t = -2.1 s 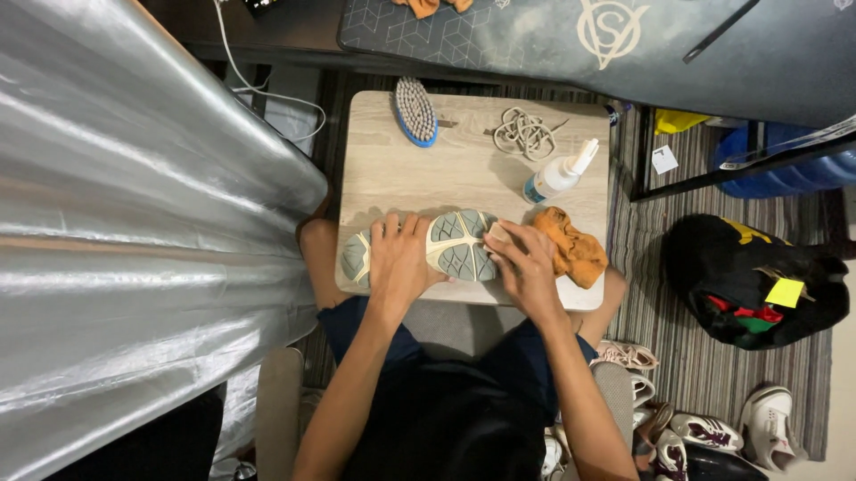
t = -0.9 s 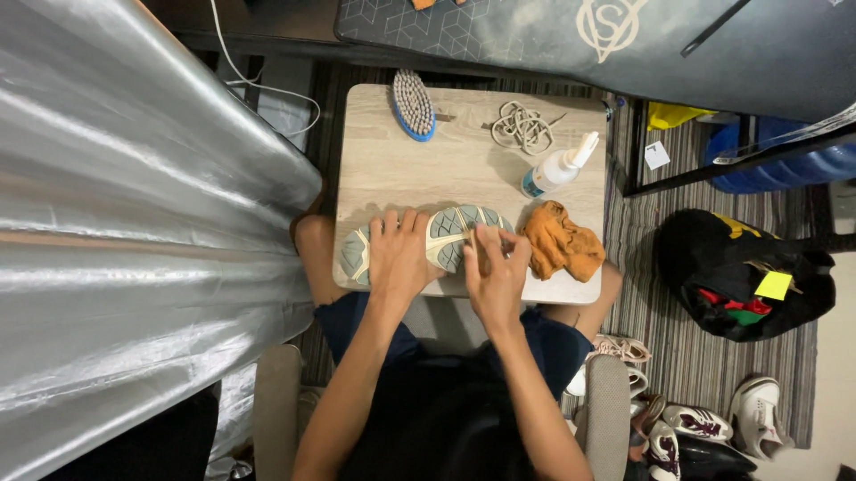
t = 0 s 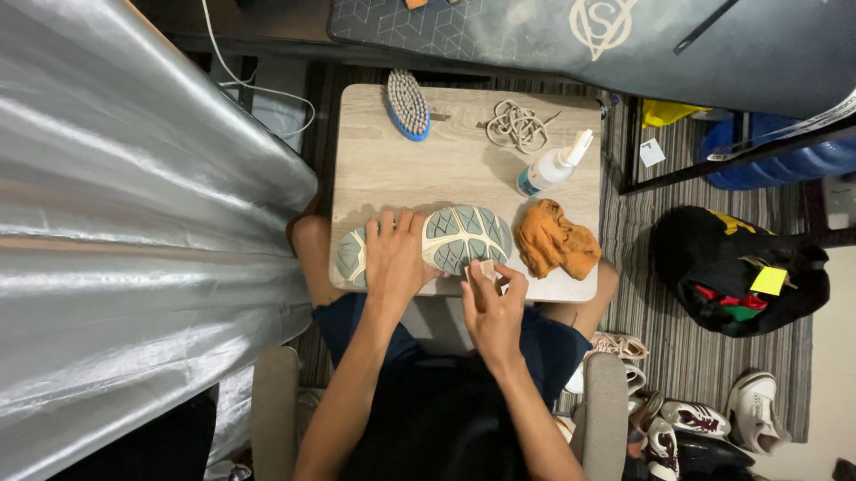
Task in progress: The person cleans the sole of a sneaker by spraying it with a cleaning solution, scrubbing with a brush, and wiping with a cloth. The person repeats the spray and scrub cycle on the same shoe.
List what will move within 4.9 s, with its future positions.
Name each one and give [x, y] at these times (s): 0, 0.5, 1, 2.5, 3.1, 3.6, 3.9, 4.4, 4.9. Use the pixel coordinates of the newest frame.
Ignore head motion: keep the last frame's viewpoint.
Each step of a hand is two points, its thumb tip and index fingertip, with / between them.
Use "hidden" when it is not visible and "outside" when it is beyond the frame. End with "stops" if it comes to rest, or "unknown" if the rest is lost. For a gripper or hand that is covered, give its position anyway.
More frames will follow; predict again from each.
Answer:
small wooden scrub brush: [488, 274] [487, 229] [475, 214] [477, 216] [483, 222] [498, 245] [485, 215] [487, 224] [500, 233]
right hand: [468, 282]/[476, 266] [462, 237]/[472, 224] [450, 220]/[458, 203] [459, 226]/[458, 205] [466, 234]/[464, 216] [482, 257]/[483, 236] [468, 226]/[469, 206] [474, 241]/[468, 223] [487, 250]/[479, 233]

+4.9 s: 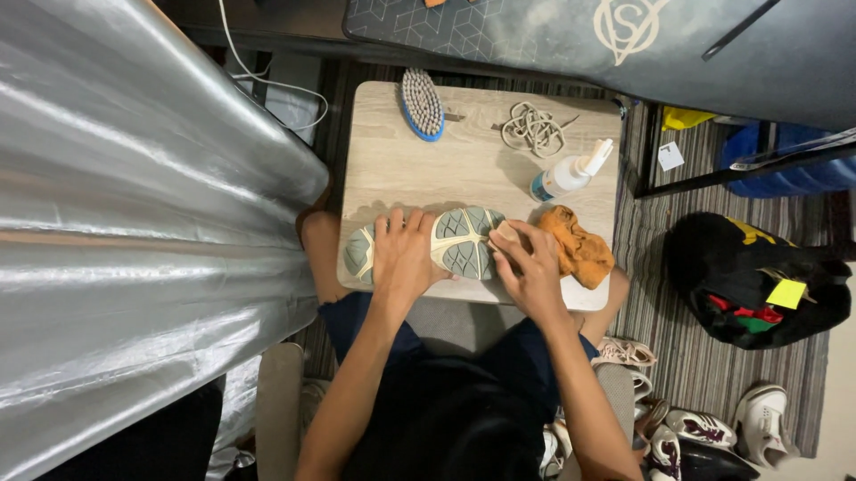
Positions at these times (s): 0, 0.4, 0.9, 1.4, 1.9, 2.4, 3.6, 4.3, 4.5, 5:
small wooden scrub brush: [512, 237] [493, 211] [504, 225] [498, 239] [505, 226] [507, 247] [502, 247] [500, 256] [503, 269] [500, 260]
right hand: [498, 253]/[490, 235] [474, 226]/[470, 210] [487, 240]/[482, 225] [480, 248]/[484, 232] [489, 234]/[491, 215] [488, 257]/[491, 239] [496, 262]/[477, 257] [495, 277]/[478, 275] [496, 294]/[481, 288] [495, 282]/[478, 277]

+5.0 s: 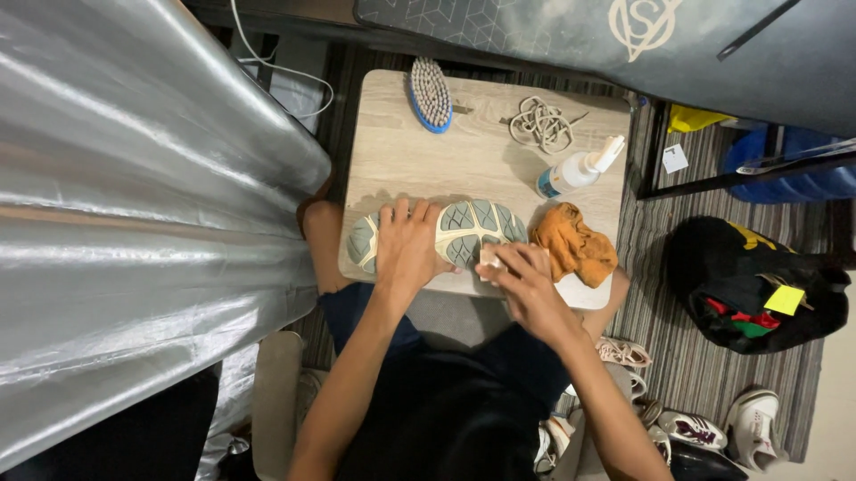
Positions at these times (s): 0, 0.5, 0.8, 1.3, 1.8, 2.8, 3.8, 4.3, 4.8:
sneaker with grey and cream sole: [436, 237] [435, 236] [435, 235] [434, 234] [435, 234] [424, 251] stops
small wooden scrub brush: [502, 257] [499, 229] [502, 273] [503, 235] [502, 228] [491, 263] [484, 236] [482, 250] [480, 269]
left hand: [450, 270]/[438, 214] [451, 268]/[436, 215] [452, 267]/[436, 215] [452, 264]/[439, 211] [451, 266]/[438, 213] [433, 294]/[441, 231] [425, 288]/[436, 231] stops
right hand: [496, 279]/[479, 273] [492, 250]/[472, 242] [501, 297]/[478, 290] [496, 255]/[479, 253] [492, 248]/[476, 242] [480, 282]/[478, 265] [474, 254]/[469, 231] [471, 267]/[468, 247] [470, 287]/[464, 268]

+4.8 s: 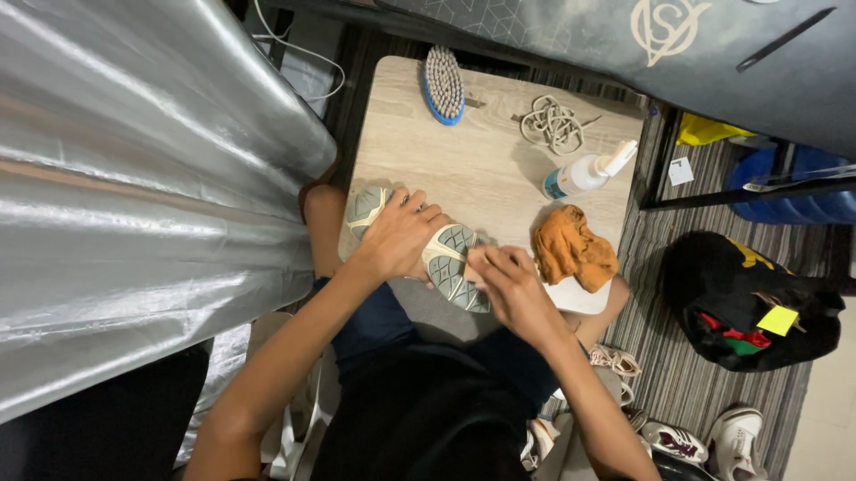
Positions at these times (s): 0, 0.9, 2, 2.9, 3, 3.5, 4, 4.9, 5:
small wooden scrub brush: [487, 267] [484, 281] [489, 243] [487, 226] [489, 224] [493, 254] [493, 224] [494, 214] [498, 217]
right hand: [476, 285]/[470, 266] [471, 298]/[467, 282] [481, 259]/[475, 240] [475, 239]/[473, 216] [477, 235]/[474, 213] [481, 265]/[479, 245] [479, 231]/[478, 212] [482, 224]/[483, 205] [485, 229]/[486, 210]

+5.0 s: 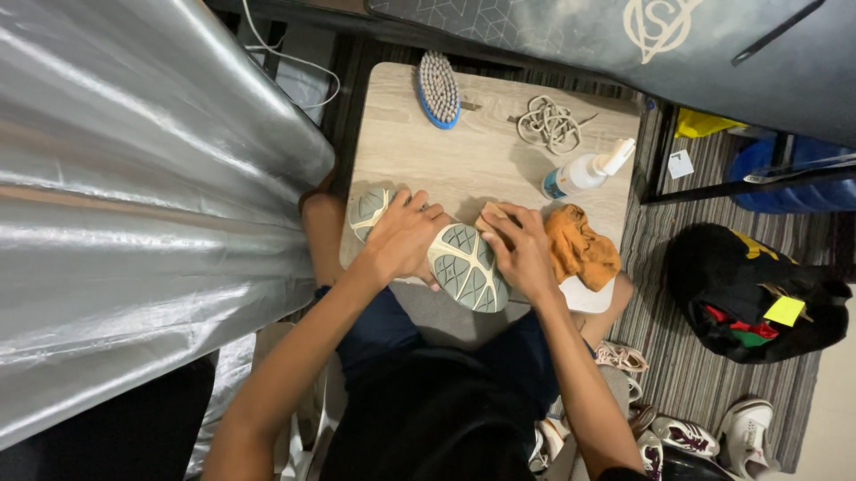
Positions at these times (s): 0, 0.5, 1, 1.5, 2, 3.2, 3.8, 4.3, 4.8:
sneaker with grey and cream sole: [429, 249] [428, 253] [428, 254] [427, 253] [429, 255] [411, 257] stops
small wooden scrub brush: [496, 222] [492, 265] [501, 236] [505, 256] [517, 287] [517, 278] stops
orange cloth: [582, 247] [582, 247] [582, 247] [582, 247] [582, 247] [575, 247] [473, 252] [462, 251] [446, 263]
left hand: [436, 291]/[446, 227] [434, 292]/[447, 229] [433, 281]/[450, 229] [438, 282]/[451, 229] [434, 289]/[452, 231] [421, 284]/[401, 229] [424, 284]/[401, 227] [417, 283]/[402, 228] [413, 285]/[402, 230]
right hand: [484, 234]/[484, 215] [476, 274]/[489, 253] [484, 237]/[496, 222] [486, 256]/[500, 241] [507, 284]/[514, 269] [545, 255]/[590, 229] [467, 260]/[483, 241] [458, 263]/[471, 238] [450, 270]/[451, 247]

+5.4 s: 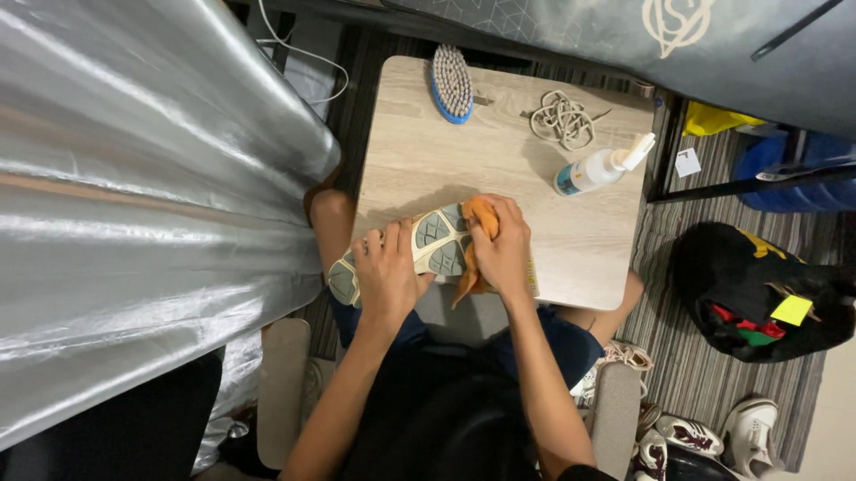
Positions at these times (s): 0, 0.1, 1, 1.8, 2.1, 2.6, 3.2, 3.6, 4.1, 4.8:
orange cloth: [479, 230] [478, 224] [464, 211] [483, 244] [499, 225] [467, 221] [480, 243] [507, 242] [478, 247] [455, 259]
right hand: [471, 220]/[475, 200] [468, 213]/[476, 191] [466, 210]/[469, 189] [483, 248]/[489, 224] [492, 215]/[514, 198] [470, 232]/[475, 202] [483, 252]/[490, 224] [502, 237]/[528, 223] [475, 258]/[489, 226] [457, 255]/[454, 238]

